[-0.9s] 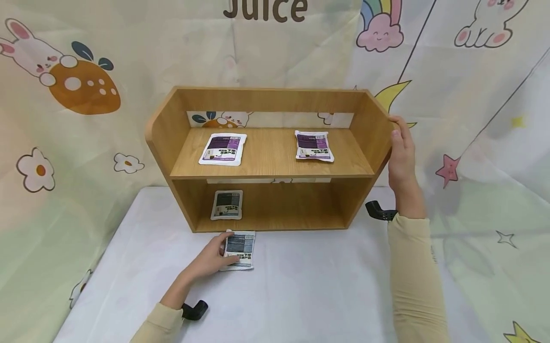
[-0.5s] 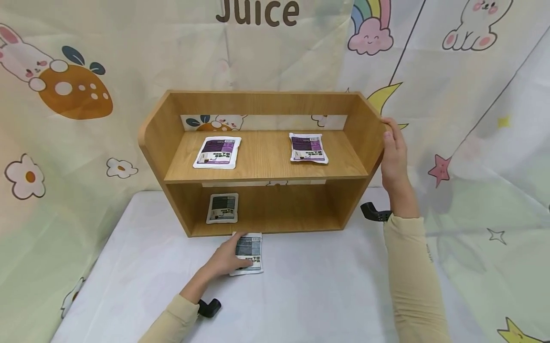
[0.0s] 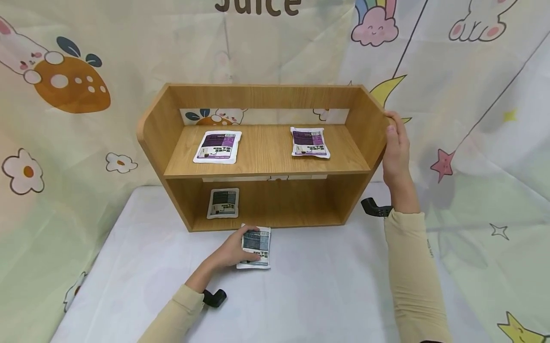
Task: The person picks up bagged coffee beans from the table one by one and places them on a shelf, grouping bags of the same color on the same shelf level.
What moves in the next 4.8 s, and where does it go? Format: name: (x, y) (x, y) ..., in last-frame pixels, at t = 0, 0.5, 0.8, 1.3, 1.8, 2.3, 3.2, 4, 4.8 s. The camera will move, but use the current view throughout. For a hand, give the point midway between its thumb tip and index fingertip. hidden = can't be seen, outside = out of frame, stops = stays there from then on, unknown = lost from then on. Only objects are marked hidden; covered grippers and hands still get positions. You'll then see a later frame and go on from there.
white coffee bag with teal label: (254, 248) (269, 235) (280, 226) (291, 211) (294, 204) (297, 202) stops
left hand: (262, 245) (276, 232) (287, 223) (295, 207) (298, 200) (301, 198) (305, 200) (304, 201) (291, 208)

